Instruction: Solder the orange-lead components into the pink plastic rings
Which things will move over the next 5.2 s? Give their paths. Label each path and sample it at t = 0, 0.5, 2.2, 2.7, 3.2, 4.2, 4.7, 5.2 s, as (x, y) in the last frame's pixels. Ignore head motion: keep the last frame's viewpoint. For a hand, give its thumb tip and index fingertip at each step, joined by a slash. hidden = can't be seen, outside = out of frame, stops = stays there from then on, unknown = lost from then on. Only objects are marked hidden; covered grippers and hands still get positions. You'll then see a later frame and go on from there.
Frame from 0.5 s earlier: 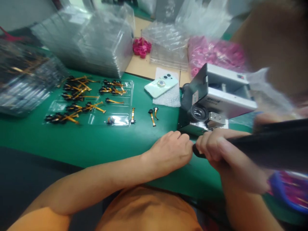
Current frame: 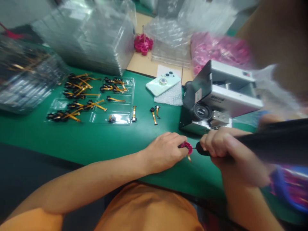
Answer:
black electric screwdriver: hidden (261, 143) (274, 135) (272, 135) (301, 101) (307, 92) stops
pink plastic ring: hidden hidden hidden hidden hidden hidden (239, 145) (188, 154)
black component with orange lead: (154, 115) (154, 115) (154, 115) (154, 115) (154, 115) (159, 125) (163, 133) (183, 152)
left hand: (187, 152)/(183, 152) (186, 152)/(184, 152) (188, 154)/(191, 139) (187, 153)/(190, 142) (187, 155)/(190, 138) unknown

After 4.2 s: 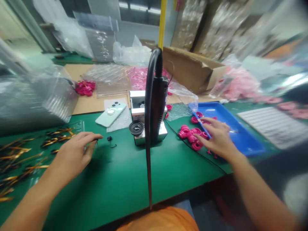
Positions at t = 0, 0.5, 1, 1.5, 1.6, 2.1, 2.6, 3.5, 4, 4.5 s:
black electric screwdriver: (158, 108) (158, 108) (158, 108) (158, 108) (158, 108) (158, 108) (158, 108) (171, 113) (163, 122) (154, 131)
pink plastic ring: hidden (179, 137) (147, 165) (144, 165) (144, 166) (146, 167) (144, 168) (147, 159) stops
black component with orange lead: (110, 156) (114, 161) (139, 167) (140, 161) (132, 156) (144, 166) hidden hidden hidden hidden
right hand: (196, 131)/(199, 129) (176, 144)/(176, 144) (142, 168)/(147, 169) (140, 169)/(145, 168) (138, 174)/(145, 165) (141, 174)/(145, 169) (145, 173)/(149, 163) (152, 129)/(162, 136) unknown

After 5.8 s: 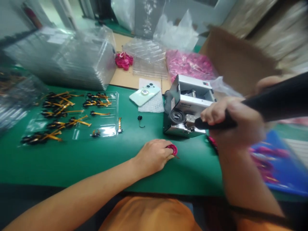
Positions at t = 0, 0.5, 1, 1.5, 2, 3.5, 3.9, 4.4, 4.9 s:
black electric screwdriver: (267, 104) (241, 115) (215, 125) (210, 133) hidden (235, 97) stops
pink plastic ring: hidden hidden hidden hidden hidden (217, 137) (180, 154) (174, 158) (176, 158)
black component with orange lead: (120, 125) (120, 125) (120, 125) (120, 125) (120, 125) (155, 148) (152, 144) (170, 159) (177, 166)
left hand: (173, 155)/(172, 155) (174, 156)/(173, 145) (175, 156)/(174, 144) (175, 156)/(174, 143) (175, 156)/(175, 140) (149, 142)/(154, 143) (148, 141)/(156, 140) (170, 159)/(173, 162) (175, 160)/(173, 163)

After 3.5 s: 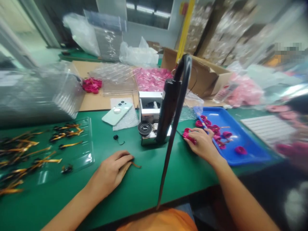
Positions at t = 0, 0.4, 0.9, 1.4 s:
pink plastic ring: (188, 135) (159, 161) (153, 168) (155, 167)
black component with orange lead: (135, 164) (130, 160) (147, 170) (157, 175)
left hand: (128, 160)/(134, 158) (126, 158)/(135, 155) (148, 170)/(151, 172) (153, 170)/(154, 172)
right hand: (186, 137)/(188, 141) (165, 168)/(161, 173) (150, 173)/(147, 166) (155, 172)/(152, 167)

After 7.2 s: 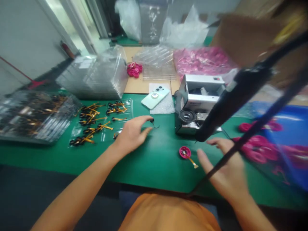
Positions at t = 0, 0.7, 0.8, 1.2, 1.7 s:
pink plastic ring: hidden hidden hidden (237, 139) (187, 154)
black component with curled orange lead: (153, 122) (156, 120) (154, 121) (154, 120) (177, 156)
left hand: (151, 127)/(153, 119) (152, 121)/(155, 120) (152, 121)/(154, 120) (153, 121)/(158, 118) (179, 151)/(186, 153)
right hand: (196, 147)/(204, 141) (296, 118)/(307, 126) (281, 120)/(296, 122) (234, 139)/(236, 141) (185, 160)/(181, 158)

